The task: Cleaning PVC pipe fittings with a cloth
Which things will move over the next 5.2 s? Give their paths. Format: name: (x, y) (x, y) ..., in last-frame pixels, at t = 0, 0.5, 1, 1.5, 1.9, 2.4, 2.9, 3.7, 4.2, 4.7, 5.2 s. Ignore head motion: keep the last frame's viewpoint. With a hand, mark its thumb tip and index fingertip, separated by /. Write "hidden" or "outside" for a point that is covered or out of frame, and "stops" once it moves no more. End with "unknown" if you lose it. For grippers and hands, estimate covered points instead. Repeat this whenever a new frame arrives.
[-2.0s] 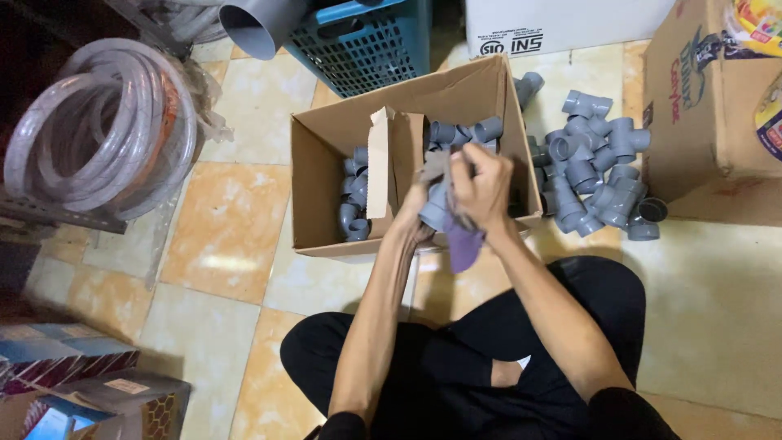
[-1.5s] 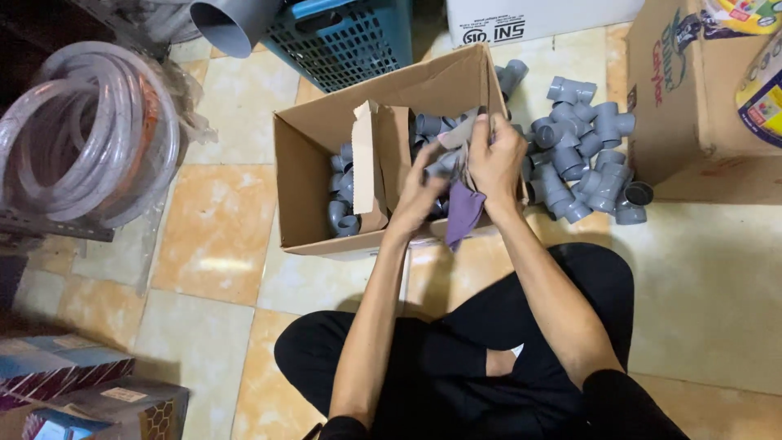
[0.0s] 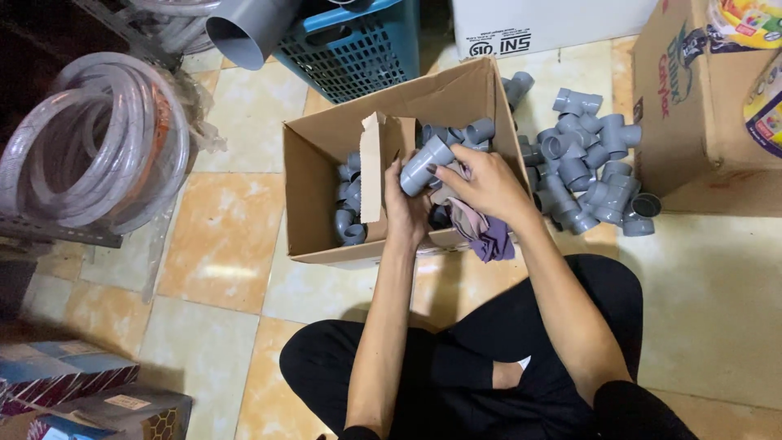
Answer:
purple and grey cloth: (480, 229) (491, 206) (529, 194) (522, 198) (529, 153) (435, 182) (463, 196) (446, 186) (433, 157) (419, 185) (446, 191)
grey PVC tee fitting: (426, 165) (473, 129) (583, 117) (574, 134) (567, 145) (561, 156) stops
grey PVC tee fitting: hidden hidden hidden hidden hidden hidden hidden (405, 157) (417, 165) (408, 161) (433, 163)
left hand: (394, 156)/(412, 150) (440, 129)/(445, 130) (555, 121)/(537, 122) (544, 162)/(529, 160) (526, 118)/(534, 99) (410, 144)/(408, 133) (407, 169)/(405, 168) (369, 130)/(387, 129) (408, 152)/(415, 147) (390, 156)/(393, 148) (422, 168)/(414, 135)
right hand: (437, 177)/(458, 176) (476, 136)/(484, 138) (583, 124)/(581, 128) (561, 151)/(559, 157) (544, 102)/(552, 92) (420, 127)/(424, 126) (432, 172)/(437, 163) (431, 151)/(415, 135) (432, 127)/(453, 106) (410, 159)/(419, 133) (440, 156)/(455, 173)

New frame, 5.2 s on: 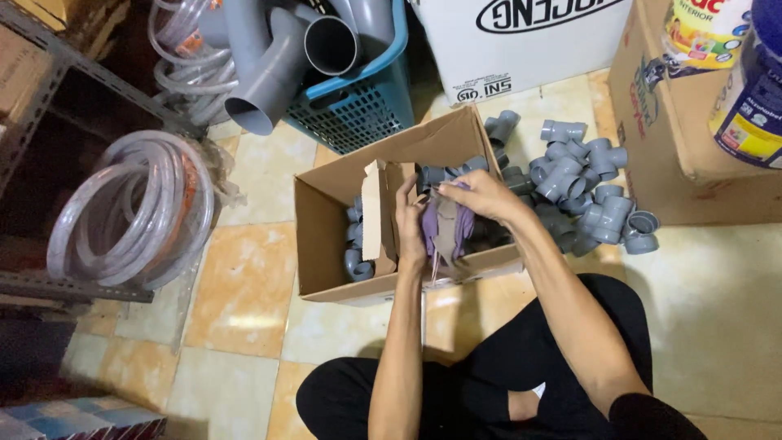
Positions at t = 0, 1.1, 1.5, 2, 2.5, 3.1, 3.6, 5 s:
purple and grey cloth: (446, 224) (430, 241) (434, 227) (454, 172) (437, 193) (435, 213) (436, 217) (455, 222)
grey PVC tee fitting: (430, 199) (401, 214) (417, 204) (424, 206) (423, 190) (416, 197) (415, 206) (439, 204)
left hand: (420, 204)/(411, 174) (379, 191)/(394, 189) (401, 188)/(389, 189) (403, 185)/(412, 190) (411, 190)/(424, 180) (392, 188)/(393, 174) (379, 196)/(393, 181) (438, 200)/(428, 186)
right hand: (437, 192)/(453, 206) (415, 229)/(407, 194) (425, 192)/(436, 197) (493, 143)/(480, 159) (425, 184)/(449, 195) (444, 175)/(442, 197) (421, 190)/(442, 207) (451, 168)/(450, 167)

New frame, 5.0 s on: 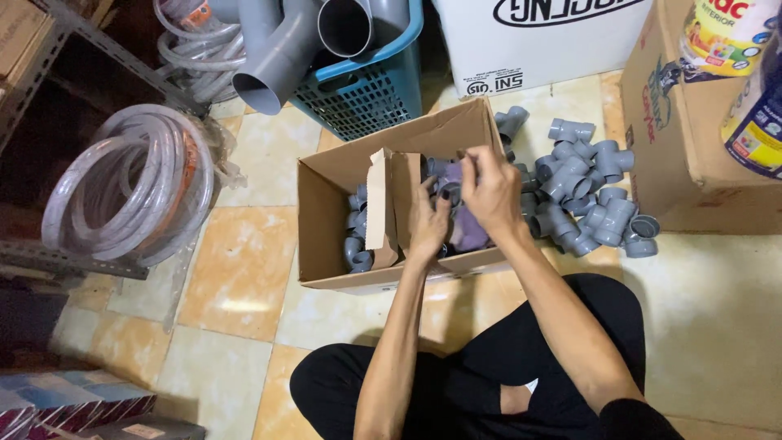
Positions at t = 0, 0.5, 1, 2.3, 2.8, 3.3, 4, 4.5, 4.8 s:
purple and grey cloth: (464, 214) (471, 216) (484, 227) (446, 235) (465, 220) (449, 204) (480, 222) (475, 222) (509, 226)
grey PVC tee fitting: (448, 194) (442, 181) (461, 207) (434, 211) (449, 195) (433, 178) (416, 186) (455, 160) (499, 142)
left hand: (448, 191)/(438, 176) (446, 188)/(424, 178) (445, 197)/(455, 189) (414, 198)/(429, 203) (429, 196)/(437, 194) (426, 187)/(428, 195) (387, 178)/(412, 195) (428, 166)/(442, 160) (466, 146)/(478, 148)
right hand: (464, 158)/(463, 158) (482, 145)/(455, 145) (512, 149)/(473, 161) (442, 179)/(440, 177) (475, 164)/(478, 190) (489, 149)/(485, 148) (453, 181)/(454, 156) (448, 174)/(459, 145) (489, 186)/(514, 121)

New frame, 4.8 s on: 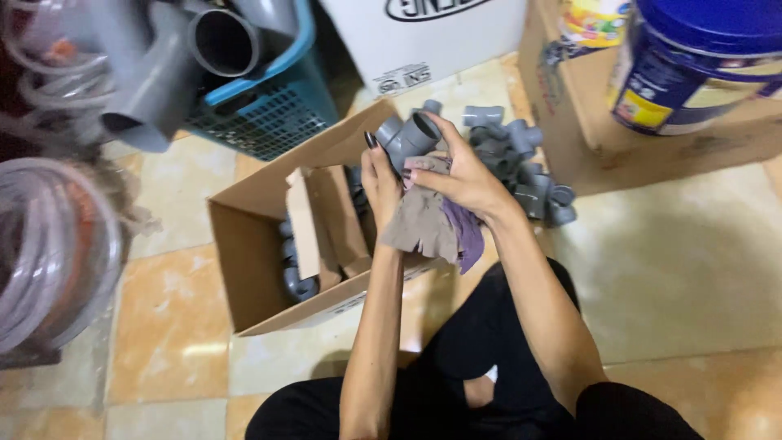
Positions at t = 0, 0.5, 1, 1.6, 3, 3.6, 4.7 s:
purple and grey cloth: (434, 220) (521, 240) (509, 243) (459, 202) (378, 213) (343, 212) (359, 185)
grey PVC tee fitting: (408, 137) (509, 167) (496, 178) hidden hidden (510, 181) (510, 181)
grey PVC tee fitting: hidden hidden hidden hidden (339, 185) (339, 196) (358, 185)
left hand: (378, 144)/(394, 144) (481, 158)/(478, 168) (477, 185)/(470, 190) (446, 133)/(439, 127) (318, 177)/(331, 179) (340, 183)/(356, 173) (369, 197)/(356, 173)
right hand: (406, 183)/(419, 112) (507, 208)/(528, 150) (493, 207)/(517, 173) (438, 143)/(435, 127) (362, 175)/(351, 172) (345, 197)/(351, 151) (353, 175)/(361, 180)

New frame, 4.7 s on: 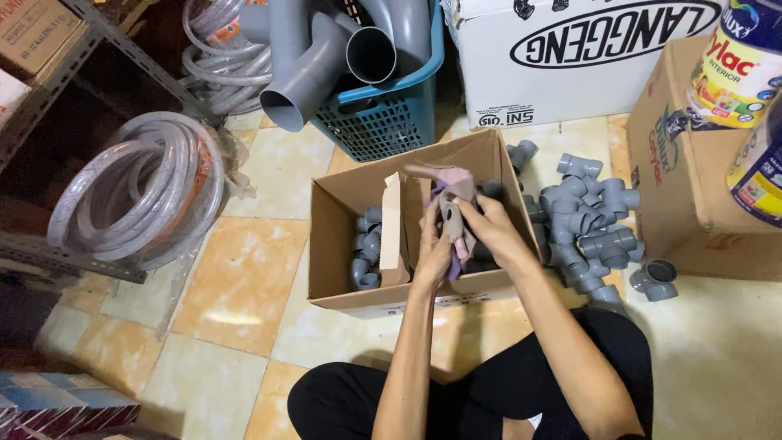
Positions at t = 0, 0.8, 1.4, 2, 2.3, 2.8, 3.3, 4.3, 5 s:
purple and grey cloth: (451, 210) (456, 222) (455, 224) (457, 224) (457, 228) (458, 228) (454, 227) (448, 226) (464, 260)
left hand: (456, 224)/(447, 199) (472, 216)/(468, 213) (458, 214)/(463, 229) (455, 212)/(460, 210) (449, 212)/(449, 208) (440, 211)/(451, 213) (440, 210)/(449, 216) (468, 214)/(445, 202) (391, 213)/(413, 200)
right hand: (450, 200)/(452, 206) (464, 185)/(461, 202) (473, 187)/(475, 207) (472, 192)/(476, 211) (472, 194)/(471, 209) (475, 192)/(473, 213) (469, 193)/(470, 209) (459, 196)/(468, 210) (450, 236)/(445, 214)

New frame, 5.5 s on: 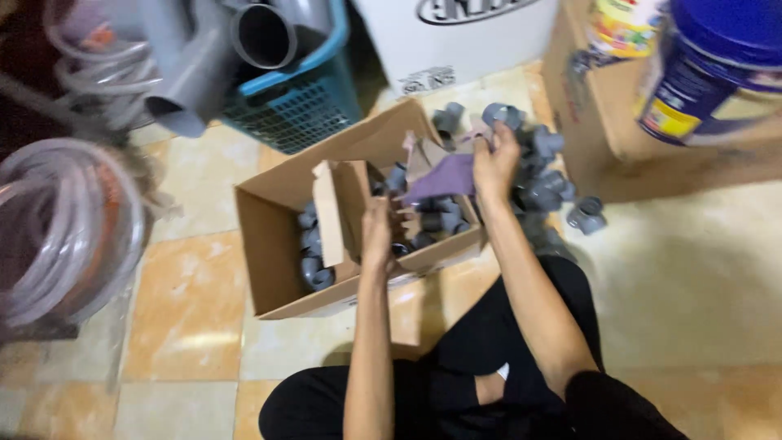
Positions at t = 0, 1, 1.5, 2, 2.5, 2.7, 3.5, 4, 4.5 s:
purple and grey cloth: (437, 174) (423, 228) (417, 206) (418, 190) (418, 231) (397, 183) (364, 207) (385, 206) (405, 197)
grey PVC tee fitting: (502, 120) (501, 161) stops
grey PVC tee fitting: hidden hidden hidden hidden (389, 190) (385, 196) (370, 189) (385, 194) (395, 199)
left hand: (382, 193)/(397, 199) (371, 191)/(379, 195) (360, 201)/(372, 207) (361, 207)/(373, 206) (362, 185)/(376, 184) (367, 189)/(382, 190) (368, 193)/(371, 180) (374, 184)/(384, 182) (403, 194)/(405, 194)
right hand: (477, 135)/(490, 117) (396, 193)/(402, 191) (407, 172)/(411, 168) (402, 178)/(407, 168) (402, 196)/(400, 184) (406, 142)/(403, 132) (379, 206)/(375, 163) (397, 169)/(396, 189) (419, 152)/(431, 173)

